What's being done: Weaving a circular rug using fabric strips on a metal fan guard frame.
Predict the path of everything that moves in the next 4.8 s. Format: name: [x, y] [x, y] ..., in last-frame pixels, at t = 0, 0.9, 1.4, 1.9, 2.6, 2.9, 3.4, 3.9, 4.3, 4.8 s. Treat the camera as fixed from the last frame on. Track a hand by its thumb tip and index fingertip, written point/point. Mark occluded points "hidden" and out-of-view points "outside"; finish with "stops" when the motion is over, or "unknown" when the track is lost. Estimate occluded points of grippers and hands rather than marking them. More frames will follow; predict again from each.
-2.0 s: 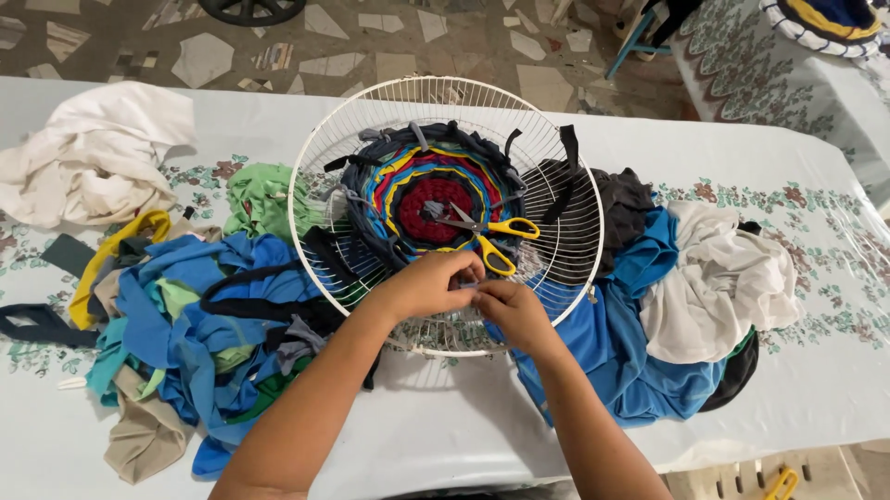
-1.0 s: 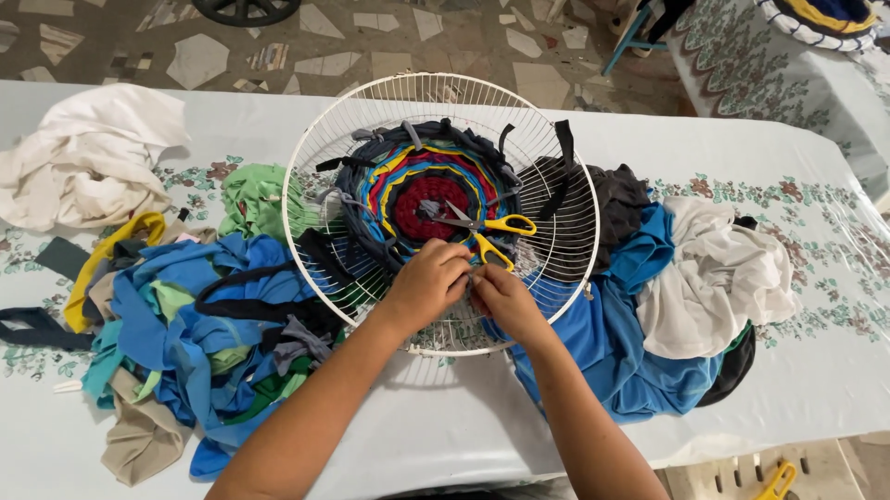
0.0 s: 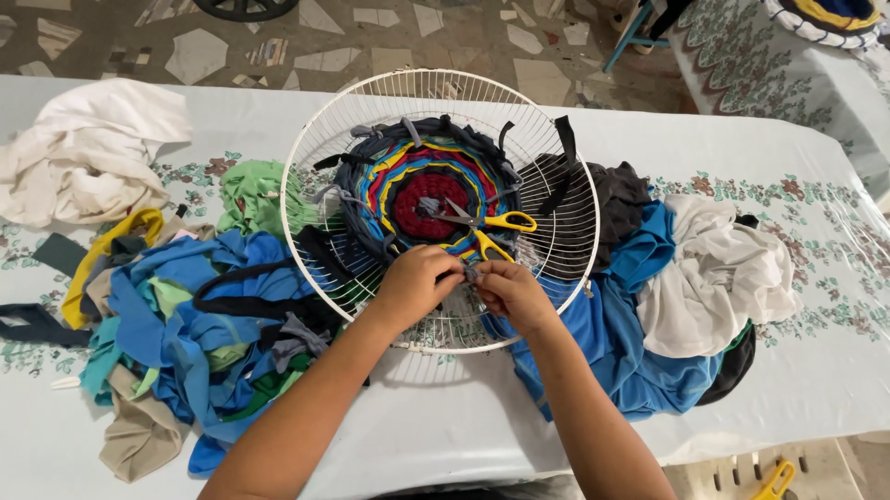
gray fabric strip: [469, 272] [464, 276] [466, 278] [464, 276] [464, 282] [457, 286] [462, 293] [456, 295] [439, 281] [444, 284]
left hand: [461, 280]/[458, 270] [457, 284]/[455, 269] [457, 280]/[458, 280] [455, 279]/[451, 268] [476, 264]/[448, 265] [471, 255]/[448, 258] [462, 284]/[464, 284] [450, 308]/[446, 305] [435, 285]/[435, 303] [441, 295]/[436, 291]
right hand: [479, 277]/[474, 278] [470, 286]/[464, 278] [472, 284]/[463, 284] [470, 284]/[470, 279] [466, 311]/[471, 311] [464, 326]/[473, 330] [464, 318]/[466, 313] [463, 293]/[453, 283] [451, 302]/[445, 293] [455, 299]/[453, 288]

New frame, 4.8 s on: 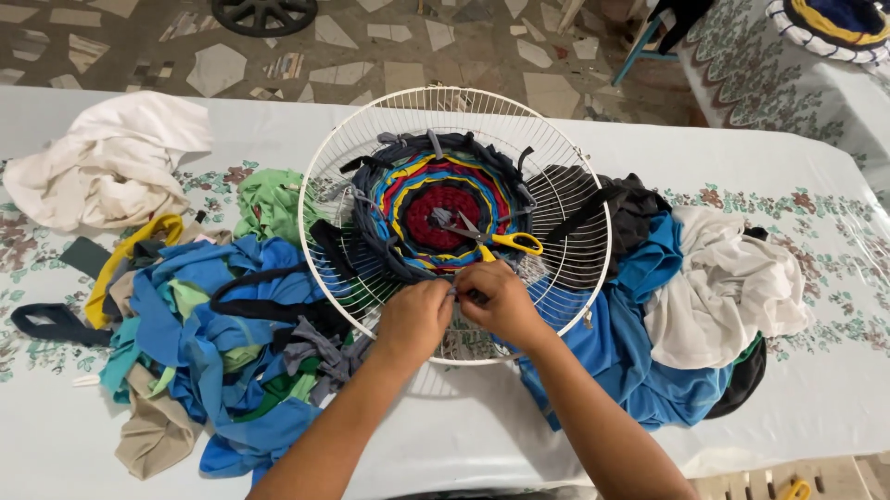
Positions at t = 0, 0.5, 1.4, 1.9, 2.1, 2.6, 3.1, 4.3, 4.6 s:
left hand: [450, 298]/[445, 294] [445, 290]/[452, 294] [446, 322]/[442, 321] [465, 294]/[460, 285] [457, 276]/[455, 271] [461, 318]/[452, 315] [449, 304]/[472, 277] [462, 294]/[463, 280] [461, 292]/[461, 282]
right hand: [464, 302]/[463, 292] [464, 290]/[468, 283] [476, 255]/[478, 267] [464, 310]/[461, 311] [471, 300]/[463, 302] [467, 307]/[461, 298] [467, 310]/[467, 302] [468, 295]/[474, 284] [469, 298]/[470, 281]

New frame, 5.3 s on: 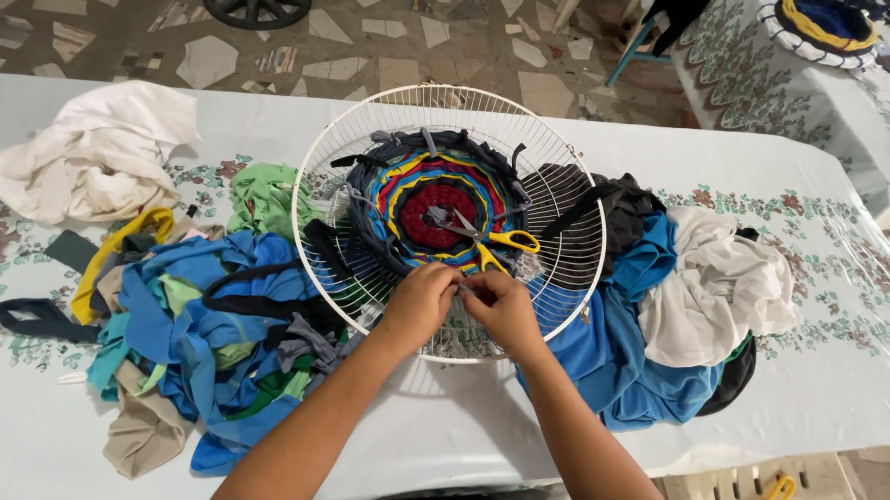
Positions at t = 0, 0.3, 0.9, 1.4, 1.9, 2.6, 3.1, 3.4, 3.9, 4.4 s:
yellow-handled scissors: [485, 242] [485, 242] [485, 242] [485, 242] [486, 243] [522, 256] [536, 252] [534, 261] [520, 286] [508, 291]
gray fabric strip: [460, 282] [462, 285] [463, 284] [459, 287] [491, 267] stops
left hand: [455, 287]/[459, 278] [456, 291]/[458, 279] [457, 276]/[447, 275] [471, 257]/[455, 256] [437, 260]/[445, 249] [447, 290]/[439, 286] [475, 294]/[472, 287] [457, 264]/[461, 270] [445, 302]/[442, 289] [435, 303]/[434, 293]
right hand: [464, 294]/[467, 286] [471, 293]/[464, 293] [470, 299]/[473, 295] [463, 317]/[470, 320] [500, 271]/[501, 266] [533, 272]/[526, 265] [532, 265]/[534, 236] [538, 265]/[521, 256] [520, 311]/[516, 279] [517, 308]/[515, 276]

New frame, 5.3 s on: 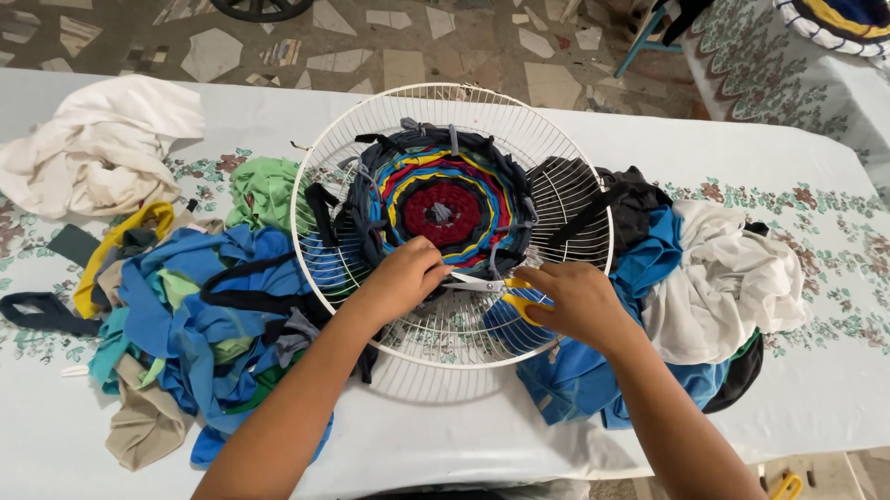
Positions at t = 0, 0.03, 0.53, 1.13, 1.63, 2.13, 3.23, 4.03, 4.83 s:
yellow-handled scissors: [509, 289] [509, 289] [483, 286] [485, 295] [517, 294] [523, 313] [493, 304] [480, 305] [475, 304]
left hand: [449, 274]/[439, 271] [450, 274]/[440, 272] [457, 277]/[447, 269] [466, 283]/[456, 279] [388, 241]/[376, 252] [449, 310]/[440, 307] [446, 316]/[448, 309] [442, 315]/[444, 305] [392, 286]/[397, 271]
right hand: [527, 309]/[517, 273] [526, 308]/[514, 273] [503, 309]/[497, 268] [498, 319]/[500, 289] [529, 312]/[529, 282] [533, 333]/[521, 320] [502, 319]/[496, 314] [489, 316]/[483, 309] [482, 321]/[477, 315]

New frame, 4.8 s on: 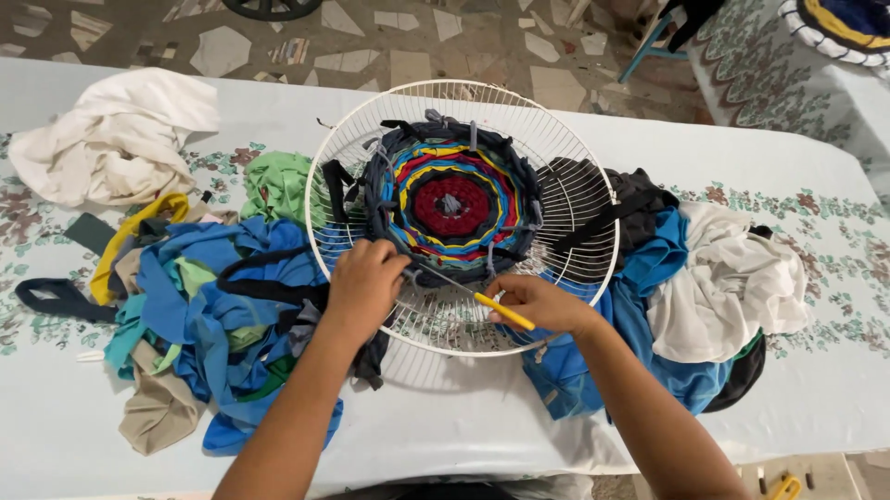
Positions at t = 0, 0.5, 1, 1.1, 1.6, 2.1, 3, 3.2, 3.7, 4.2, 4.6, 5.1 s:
yellow-handled scissors: [481, 299] [470, 276] [456, 271] [456, 269] [454, 277] [476, 306] [452, 297] [445, 298] [445, 293] [480, 256] [486, 267] [477, 274]
left hand: [400, 279]/[405, 264] [404, 266]/[406, 265] [417, 263]/[410, 262] [418, 262]/[412, 262] [425, 259]/[427, 255] [405, 292]/[394, 290] [407, 301]/[398, 300] [405, 301]/[397, 302] [404, 299]/[396, 298] [386, 308]/[373, 302] [390, 280]/[384, 264] [407, 290]/[399, 285]
right hand: [489, 315]/[484, 309] [493, 294]/[478, 258] [480, 287]/[464, 258] [479, 286]/[466, 262] [475, 291]/[467, 267] [488, 317]/[479, 317] [459, 313]/[457, 306] [453, 312]/[453, 307] [453, 313]/[451, 304] [481, 264]/[476, 270] [488, 283]/[478, 266] [479, 290]/[470, 274]

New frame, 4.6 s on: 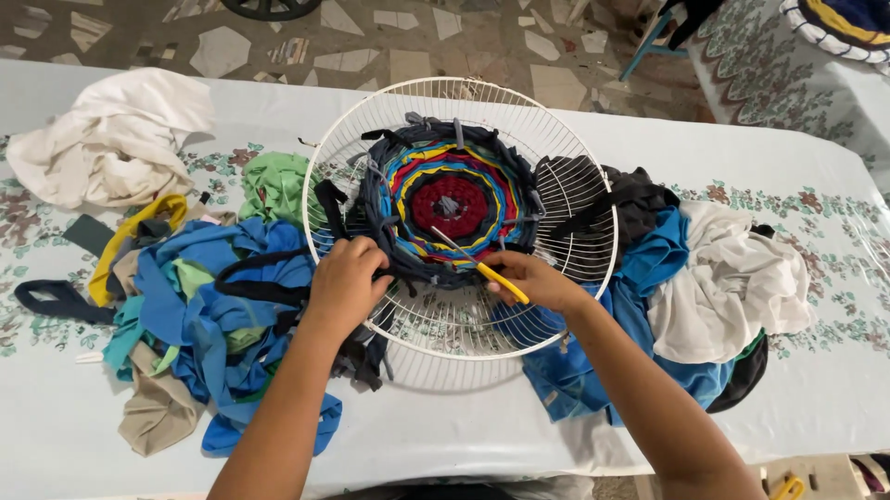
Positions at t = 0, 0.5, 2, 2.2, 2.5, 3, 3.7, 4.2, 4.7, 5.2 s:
yellow-handled scissors: [484, 269] [476, 277] [435, 264] [433, 264] [446, 275] [486, 291] [462, 297] [446, 293] [439, 296] [435, 296]
left hand: [388, 283]/[381, 267] [404, 293]/[396, 288] [399, 260]/[399, 250] [398, 258]/[400, 249] [391, 240]/[396, 233] [410, 289]/[391, 290] [402, 313]/[393, 311] stops
right hand: [487, 285]/[477, 268] [477, 292]/[469, 276] [464, 282]/[442, 253] [460, 280]/[441, 254] [466, 296]/[450, 264] [497, 309]/[486, 292] [469, 317]/[465, 299] [457, 309]/[458, 291] [456, 306]/[446, 288] [443, 315]/[445, 298]

